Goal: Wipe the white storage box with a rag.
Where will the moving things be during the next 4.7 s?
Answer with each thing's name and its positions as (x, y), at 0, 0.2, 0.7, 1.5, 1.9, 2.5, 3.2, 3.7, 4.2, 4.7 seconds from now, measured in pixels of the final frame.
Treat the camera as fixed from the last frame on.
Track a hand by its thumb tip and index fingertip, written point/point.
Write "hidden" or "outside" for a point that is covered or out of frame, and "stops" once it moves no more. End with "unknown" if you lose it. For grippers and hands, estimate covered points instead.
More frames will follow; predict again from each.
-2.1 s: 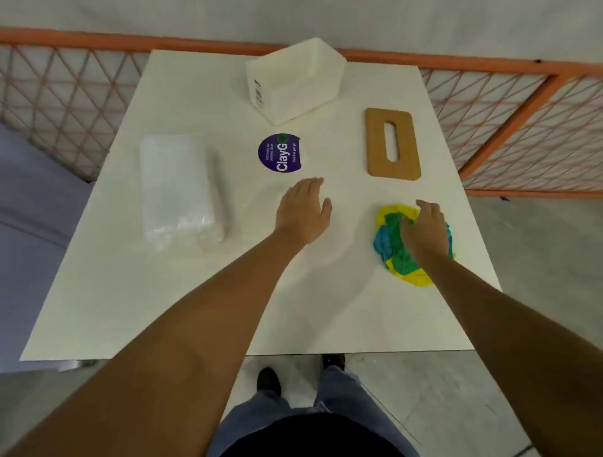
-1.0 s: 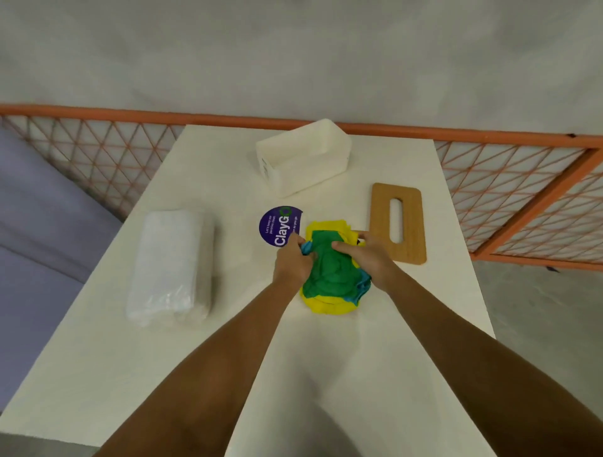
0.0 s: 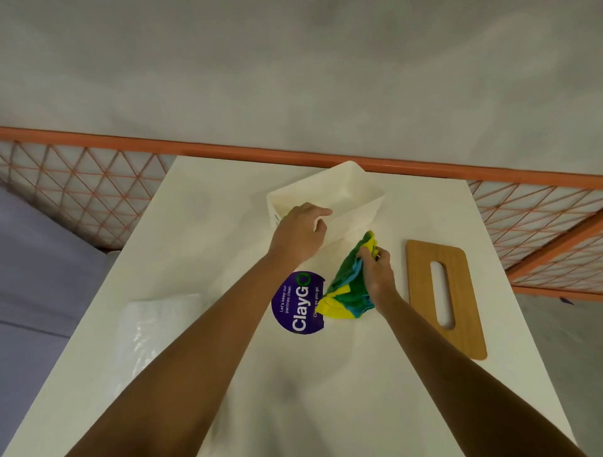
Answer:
yellow, green and blue rag: (351, 283) (357, 289) (371, 330) (362, 445) outside (379, 437) outside outside outside (376, 437)
white plastic storage box: (326, 203) (325, 204) (323, 250) (338, 327) (328, 332) (340, 328) (342, 332) (345, 337) (347, 346) (336, 343)
left hand: (319, 217)/(328, 206) (317, 226)/(319, 216) (311, 269)/(316, 261) (292, 342)/(306, 332) (284, 340)/(299, 324) (302, 341)/(320, 327) (304, 348)/(310, 330) (305, 352)/(311, 335) (308, 362)/(324, 353) (312, 364)/(320, 347)
right hand: (361, 249)/(370, 248) (363, 259)/(363, 261) (374, 290)/(367, 283) (329, 417)/(327, 374) (346, 425)/(342, 382) (360, 387)/(357, 358) (323, 446)/(300, 416) outside/(311, 448) (333, 442)/(314, 416) (347, 383)/(339, 354)

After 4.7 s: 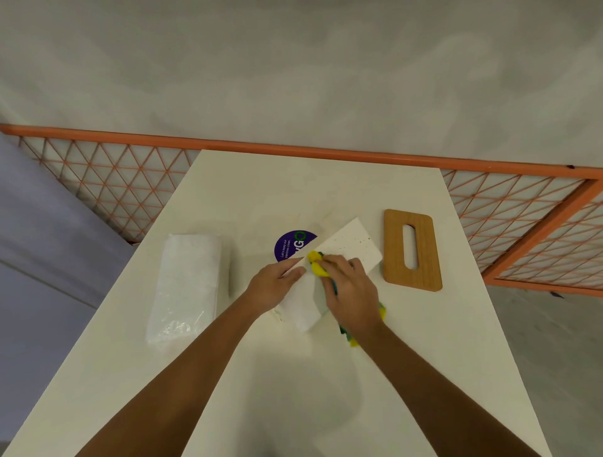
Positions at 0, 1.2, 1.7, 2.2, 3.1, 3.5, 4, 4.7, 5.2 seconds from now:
yellow, green and blue rag: (339, 294) (347, 309) (369, 303) (366, 280) (388, 301) (418, 335) (409, 357) (402, 311) (354, 266)
white plastic storage box: (322, 271) (320, 277) (318, 284) (316, 288) (323, 287) (335, 289) (334, 287) (328, 265) (309, 251)
left hand: (301, 264)/(307, 260) (293, 262)/(296, 265) (292, 268)/(295, 275) (293, 270)/(295, 274) (300, 270)/(300, 274) (309, 291)/(311, 293) (331, 315)/(329, 306) (353, 269)/(359, 274) (298, 229)/(313, 238)
right hand: (323, 272)/(320, 260) (337, 283)/(336, 271) (356, 274)/(356, 266) (352, 249)/(353, 244) (385, 257)/(386, 266) (415, 289)/(414, 289) (406, 310)/(402, 310) (394, 272)/(391, 267) (323, 250)/(313, 238)

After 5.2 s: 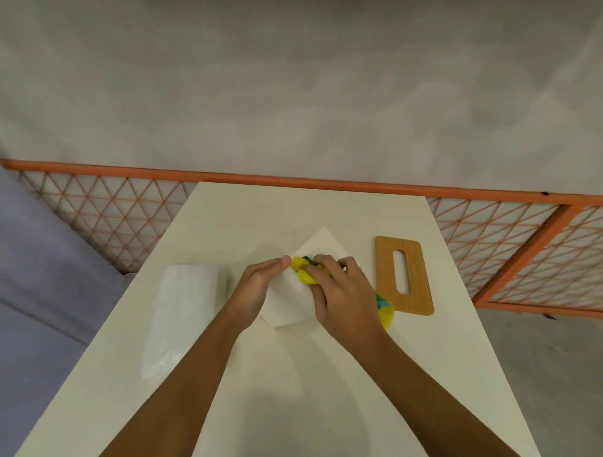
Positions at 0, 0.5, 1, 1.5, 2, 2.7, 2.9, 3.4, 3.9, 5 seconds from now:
yellow, green and blue rag: (346, 292) (329, 282) (331, 302) (344, 297) (354, 273) (364, 289) (370, 309) (408, 334) (404, 372) (358, 356)
white plastic storage box: (303, 279) (291, 279) (285, 274) (286, 277) (299, 277) (307, 279) (311, 280) (338, 307) (330, 311) (302, 297)
left hand: (292, 258)/(307, 266) (278, 252)/(291, 259) (269, 239)/(266, 255) (271, 239)/(256, 262) (288, 242)/(266, 266) (295, 246)/(275, 270) (299, 245)/(278, 269) (349, 291)/(349, 294) (328, 340)/(328, 343) (290, 308)/(301, 316)
right hand: (316, 277)/(307, 266) (297, 264)/(287, 256) (314, 286)/(303, 269) (324, 273)/(315, 258) (321, 234)/(323, 238) (339, 250)/(345, 250) (362, 260)/(364, 260) (400, 287)/(396, 293) (387, 324)/(383, 327) (338, 324)/(337, 321)

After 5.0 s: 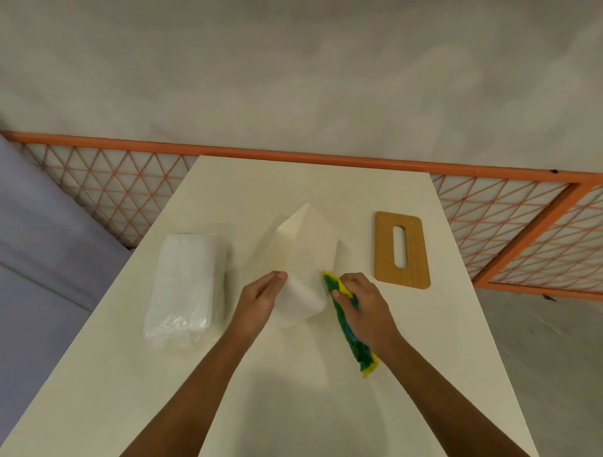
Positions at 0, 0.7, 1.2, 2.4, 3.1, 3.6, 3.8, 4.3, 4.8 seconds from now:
yellow, green and blue rag: (351, 322) (302, 291) (307, 278) (320, 279) (329, 258) (334, 257) (321, 292) (330, 300) (372, 298)
white plastic storage box: (298, 264) (276, 261) (272, 258) (286, 263) (279, 264) (282, 262) (283, 262) (285, 263) (301, 271)
left hand: (286, 274)/(296, 281) (259, 255)/(274, 263) (259, 241)/(256, 262) (267, 257)/(254, 282) (269, 255)/(247, 277) (266, 252)/(256, 276) (266, 251)/(253, 275) (267, 251)/(261, 274) (299, 301)/(281, 315)
right hand: (333, 291)/(333, 289) (276, 272)/(265, 261) (284, 245)/(281, 238) (299, 250)/(293, 243) (316, 221)/(316, 217) (319, 222)/(320, 220) (301, 265)/(294, 253) (312, 274)/(308, 263) (375, 258)/(374, 271)

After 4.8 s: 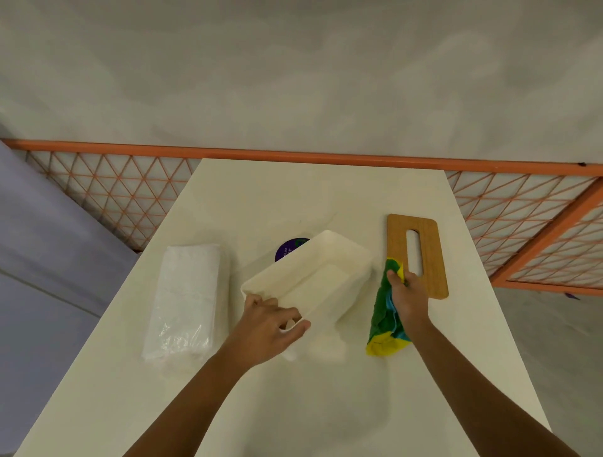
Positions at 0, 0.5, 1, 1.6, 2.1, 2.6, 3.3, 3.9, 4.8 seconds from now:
yellow, green and blue rag: (387, 313) (412, 341) (414, 356) (403, 297) (395, 294) (411, 274) (406, 300) (371, 277) (368, 315)
white plastic storage box: (309, 287) (319, 298) (326, 299) (338, 297) (324, 303) (334, 302) (325, 279) (310, 279) (327, 272)
left hand: (307, 322)/(289, 336) (313, 339)/(306, 329) (380, 292)/(372, 287) (337, 239)/(350, 246) (327, 247)/(338, 260) (343, 241)/(352, 260) (336, 228)/(339, 244) (308, 239)/(312, 250) (303, 239)/(313, 254)
right hand: (389, 270)/(388, 283) (413, 294)/(410, 303) (412, 306)/(409, 318) (379, 275)/(366, 257) (374, 240)/(371, 247) (375, 255)/(363, 241) (364, 252)/(357, 250) (324, 242)/(322, 234) (329, 305)/(316, 288)

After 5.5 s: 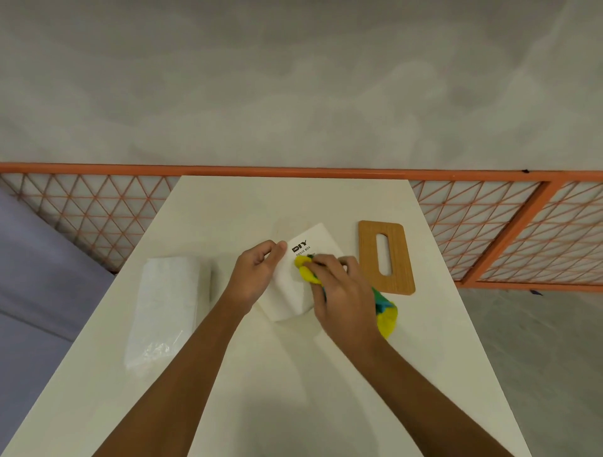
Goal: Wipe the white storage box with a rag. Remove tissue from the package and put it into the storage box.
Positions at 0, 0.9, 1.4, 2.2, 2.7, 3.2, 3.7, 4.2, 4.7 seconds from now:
yellow, green and blue rag: (351, 294) (360, 304) (355, 281) (365, 302) (406, 364) (414, 369) (414, 362) stops
white plastic storage box: (300, 273) (300, 272) (301, 279) (308, 289) (310, 277) (306, 269) stops
left hand: (287, 239)/(277, 266) (294, 247)/(276, 264) (300, 257)/(282, 271) (306, 272)/(282, 281) (314, 304)/(320, 295) (302, 308)/(303, 298) (297, 293)/(290, 281) (172, 325)/(176, 317) (154, 377)/(137, 342)
right hand: (318, 274)/(308, 261) (332, 283)/(323, 268) (331, 236)/(327, 233) (349, 249)/(343, 263) (388, 312)/(393, 328) (397, 316)/(405, 317) (360, 277)/(373, 271) (230, 316)/(227, 311) (180, 371)/(185, 368)

